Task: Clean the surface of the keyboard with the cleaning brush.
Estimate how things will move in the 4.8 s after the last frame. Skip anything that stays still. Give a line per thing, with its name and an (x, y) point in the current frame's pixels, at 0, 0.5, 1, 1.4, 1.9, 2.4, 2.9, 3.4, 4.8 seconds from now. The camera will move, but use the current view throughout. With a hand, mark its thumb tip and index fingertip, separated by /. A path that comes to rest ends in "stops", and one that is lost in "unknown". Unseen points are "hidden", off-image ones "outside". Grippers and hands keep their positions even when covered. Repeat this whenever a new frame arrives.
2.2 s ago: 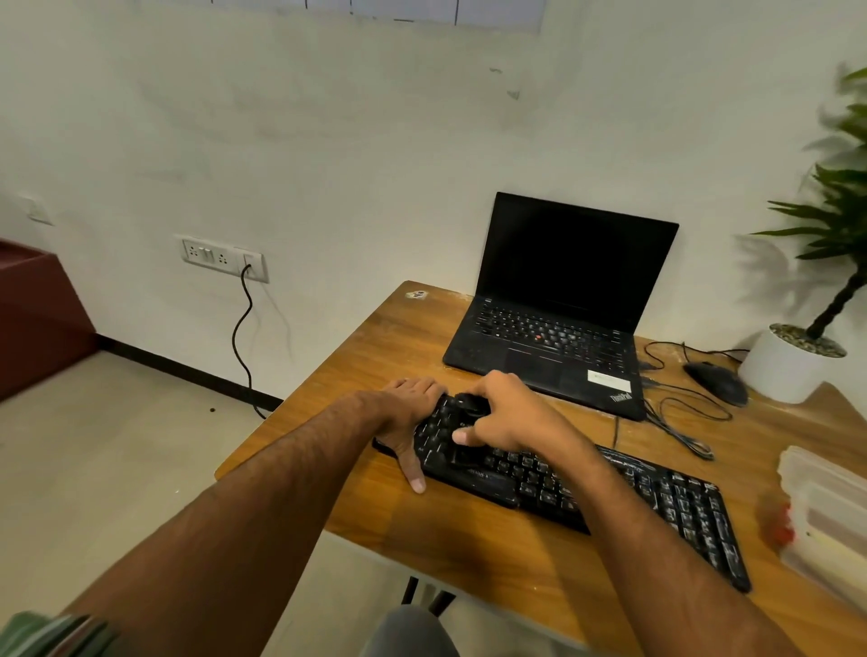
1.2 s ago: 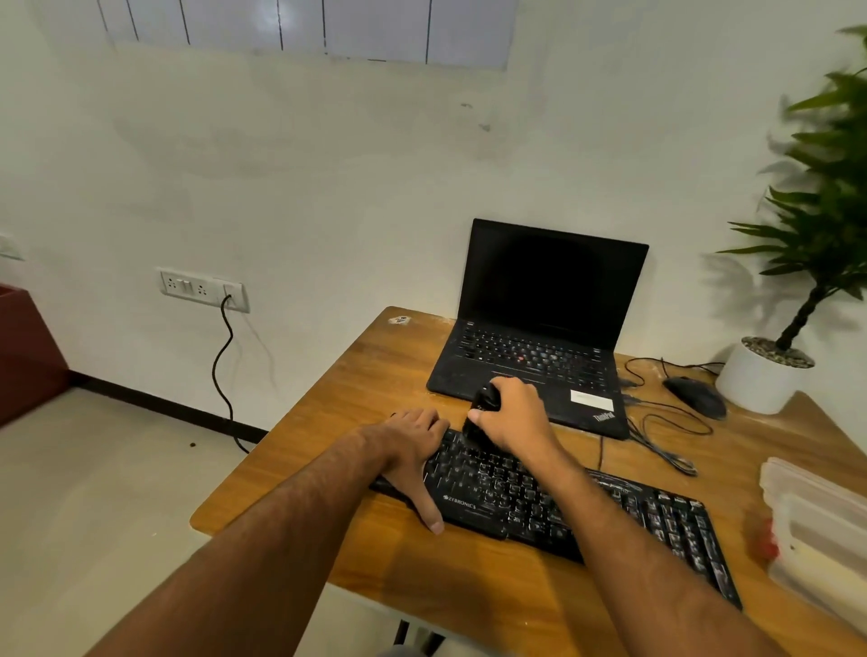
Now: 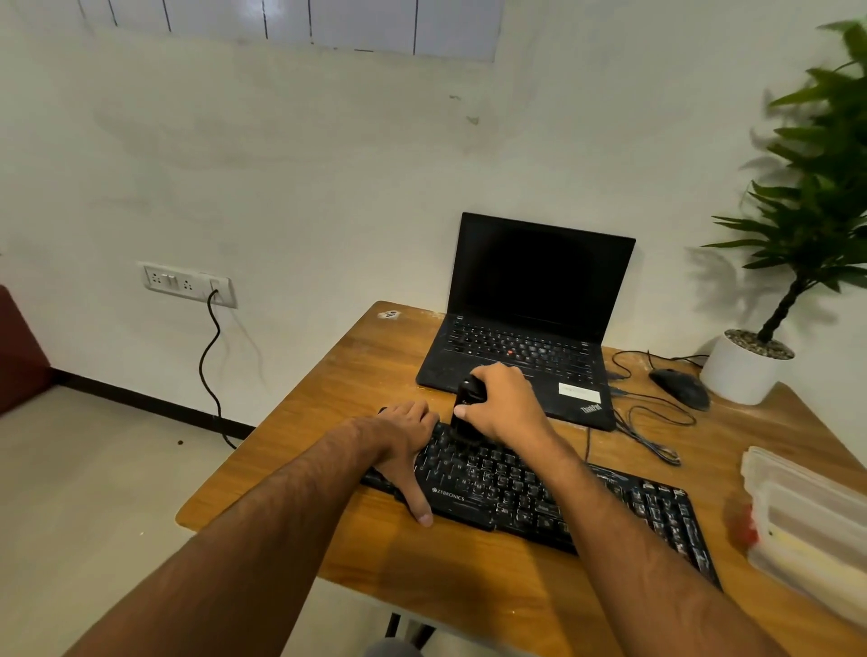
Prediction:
black cleaning brush: (467, 410) (486, 421) (471, 414) (464, 425) (479, 433) (499, 428) (490, 426) (487, 441) (468, 453)
right hand: (456, 410)/(467, 399) (475, 424)/(480, 410) (464, 417)/(474, 401) (455, 430)/(467, 415) (467, 437)/(477, 424) (495, 427)/(494, 417) (477, 429)/(486, 416) (469, 451)/(482, 435) (451, 460)/(465, 437)

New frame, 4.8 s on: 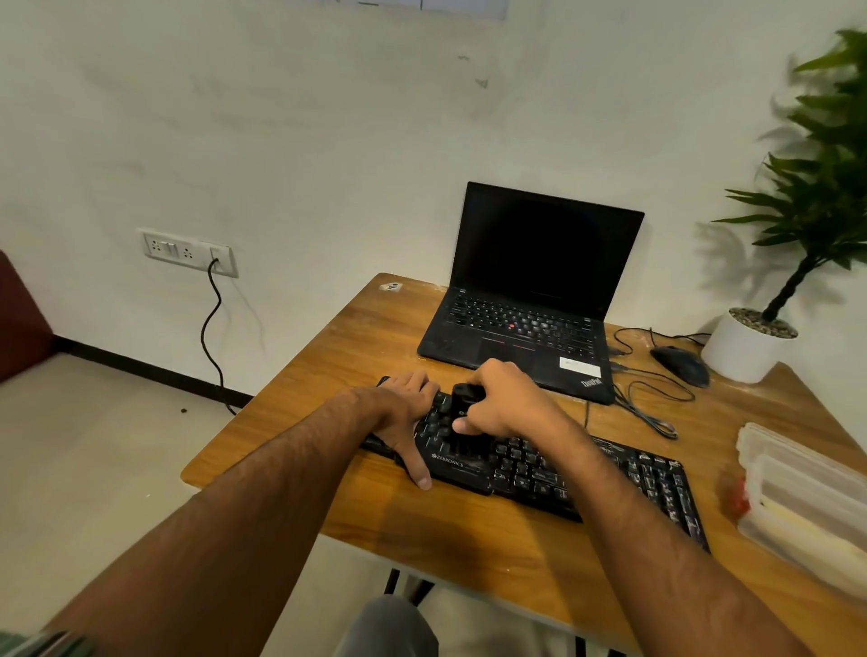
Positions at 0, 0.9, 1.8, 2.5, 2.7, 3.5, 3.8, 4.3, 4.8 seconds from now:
black cleaning brush: (467, 420) (487, 444) (524, 403) (517, 402) (522, 378) (522, 393) (565, 401) (532, 405) (509, 402)
left hand: (423, 483)/(435, 386) (423, 482)/(437, 386) (451, 488)/(463, 394) stops
right hand: (450, 426)/(465, 404) (478, 449)/(479, 431) (508, 384)/(529, 387) (498, 394)/(514, 390) (509, 365)/(525, 364) (504, 385)/(523, 369) (556, 389)/(568, 379) (516, 405)/(529, 383) (489, 401)/(505, 389)

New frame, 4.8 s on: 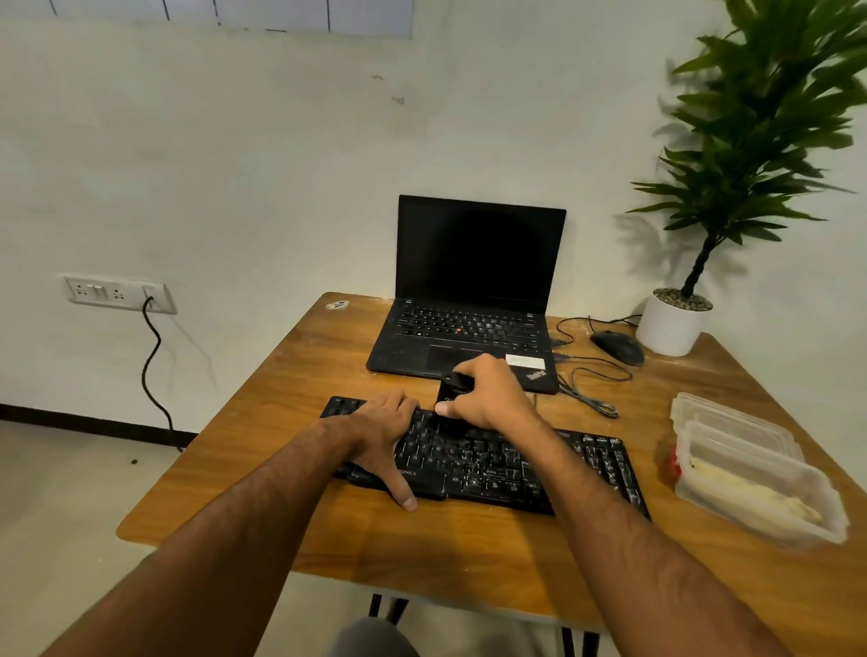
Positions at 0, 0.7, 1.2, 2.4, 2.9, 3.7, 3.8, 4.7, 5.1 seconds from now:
black cleaning brush: (454, 405) (475, 419) (502, 423) (500, 407) (480, 410) (470, 414) (471, 415) (461, 416) (469, 418)
right hand: (434, 407)/(449, 393) (456, 419)/(470, 399) (490, 425)/(496, 410) (485, 406)/(493, 388) (466, 408)/(478, 392) (457, 409)/(463, 394) (461, 413)/(463, 399) (442, 416)/(447, 389) (448, 422)/(459, 395)

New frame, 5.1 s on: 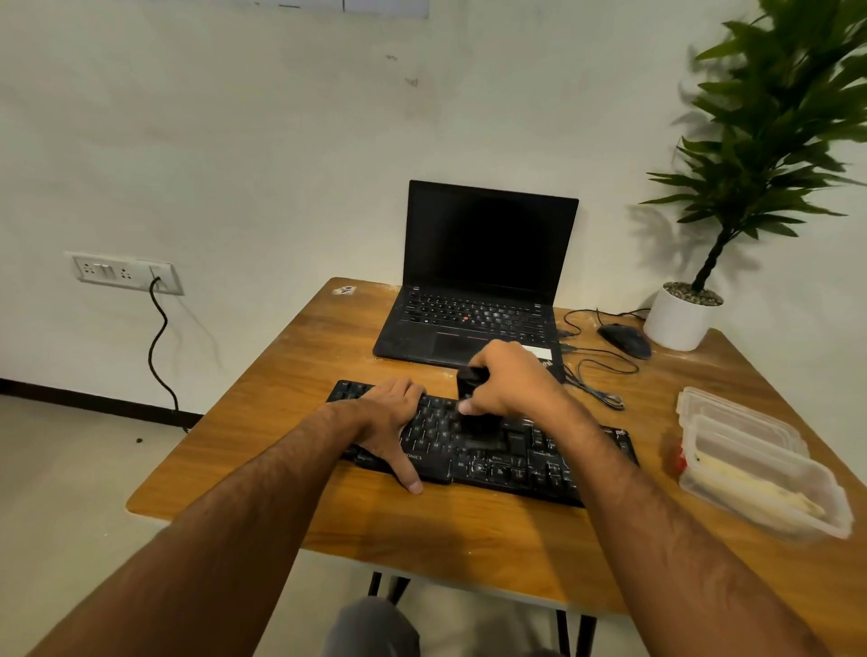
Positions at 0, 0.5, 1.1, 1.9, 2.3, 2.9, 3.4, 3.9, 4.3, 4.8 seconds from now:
black cleaning brush: (477, 405) (461, 416) (481, 425) (481, 422) (503, 403) (511, 427) (521, 438) (508, 425) (498, 441) (532, 435)
left hand: (417, 486)/(425, 390) (416, 487)/(424, 391) (416, 487)/(424, 390) (415, 488)/(424, 392) (454, 490)/(459, 395) (466, 492)/(466, 399) (471, 489)/(467, 399) (472, 491)/(466, 404) (472, 491)/(465, 405) (472, 491)/(466, 396)
right hand: (456, 408)/(467, 382) (446, 420)/(455, 395) (474, 423)/(475, 407) (464, 425)/(470, 404) (487, 391)/(504, 382) (492, 430)/(497, 402) (503, 434)/(512, 415) (489, 424)/(498, 405) (482, 435)/(492, 415) (514, 429)/(536, 420)

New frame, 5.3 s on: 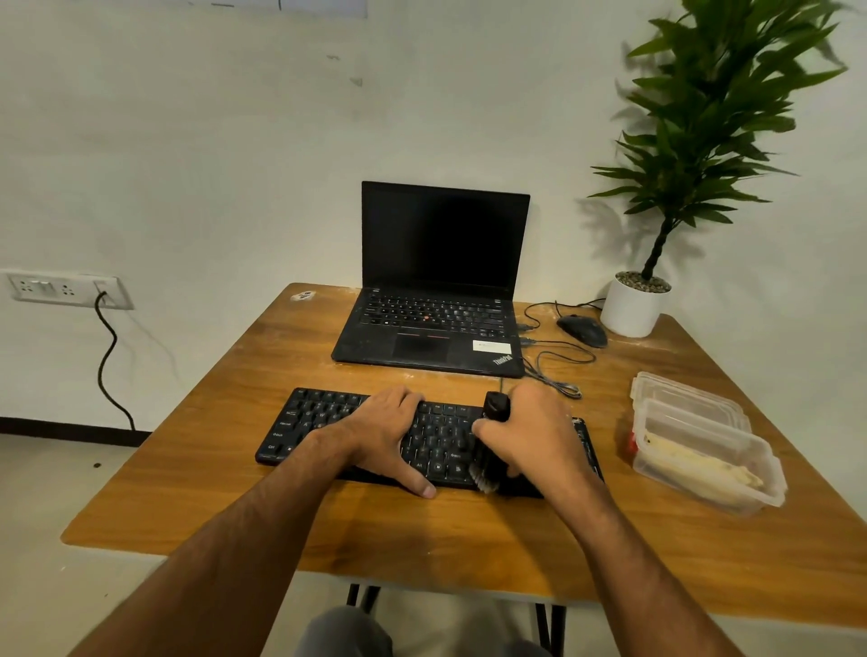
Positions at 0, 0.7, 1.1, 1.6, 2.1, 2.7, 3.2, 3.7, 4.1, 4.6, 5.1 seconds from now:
black cleaning brush: (492, 442) (491, 425) (493, 392) (501, 447) (495, 452) (496, 374) (479, 389) (516, 361) (508, 389) (507, 379) (496, 387)
left hand: (432, 490)/(427, 397) (433, 490)/(427, 395) (433, 492)/(427, 397) (431, 492)/(426, 399) (432, 491)/(426, 398) (431, 490)/(425, 397) (432, 492)/(425, 397) (474, 497)/(468, 407) stops
right hand: (481, 420)/(496, 429) (484, 401)/(497, 410) (484, 371)/(506, 360) (489, 426)/(505, 429) (481, 428)/(496, 422) (485, 355)/(501, 353) (474, 367)/(489, 359) (505, 342)/(520, 344) (505, 390)/(511, 384) (498, 369)/(512, 368) (492, 373)/(507, 372)

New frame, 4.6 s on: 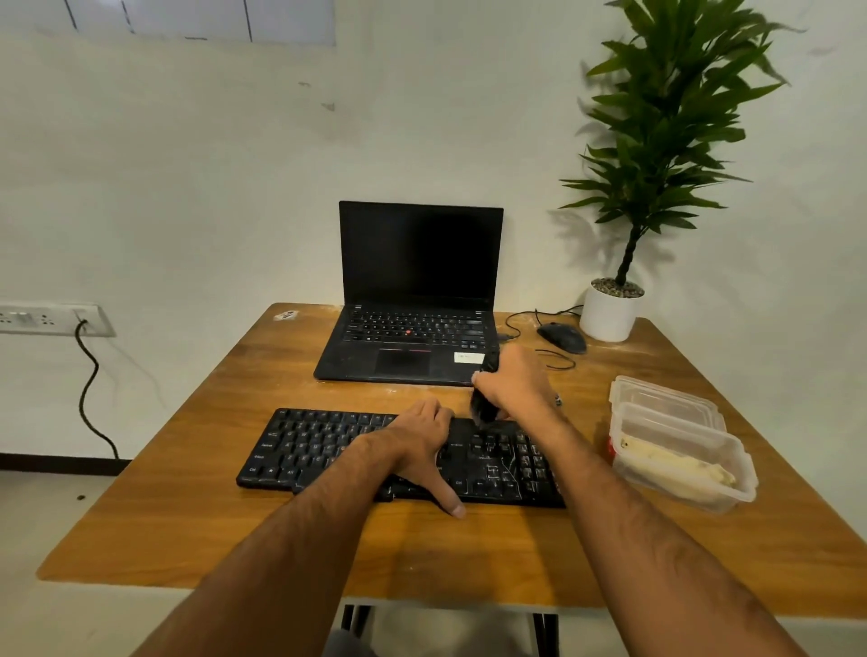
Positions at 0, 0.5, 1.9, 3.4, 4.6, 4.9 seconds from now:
black cleaning brush: (485, 390) (475, 398) (501, 414) (505, 442) (516, 436) (497, 444)
right hand: (476, 380)/(490, 379) (470, 385)/(485, 383) (495, 398)/(508, 395) (486, 441)/(486, 413) (499, 424)/(513, 418) (478, 445)/(482, 420)

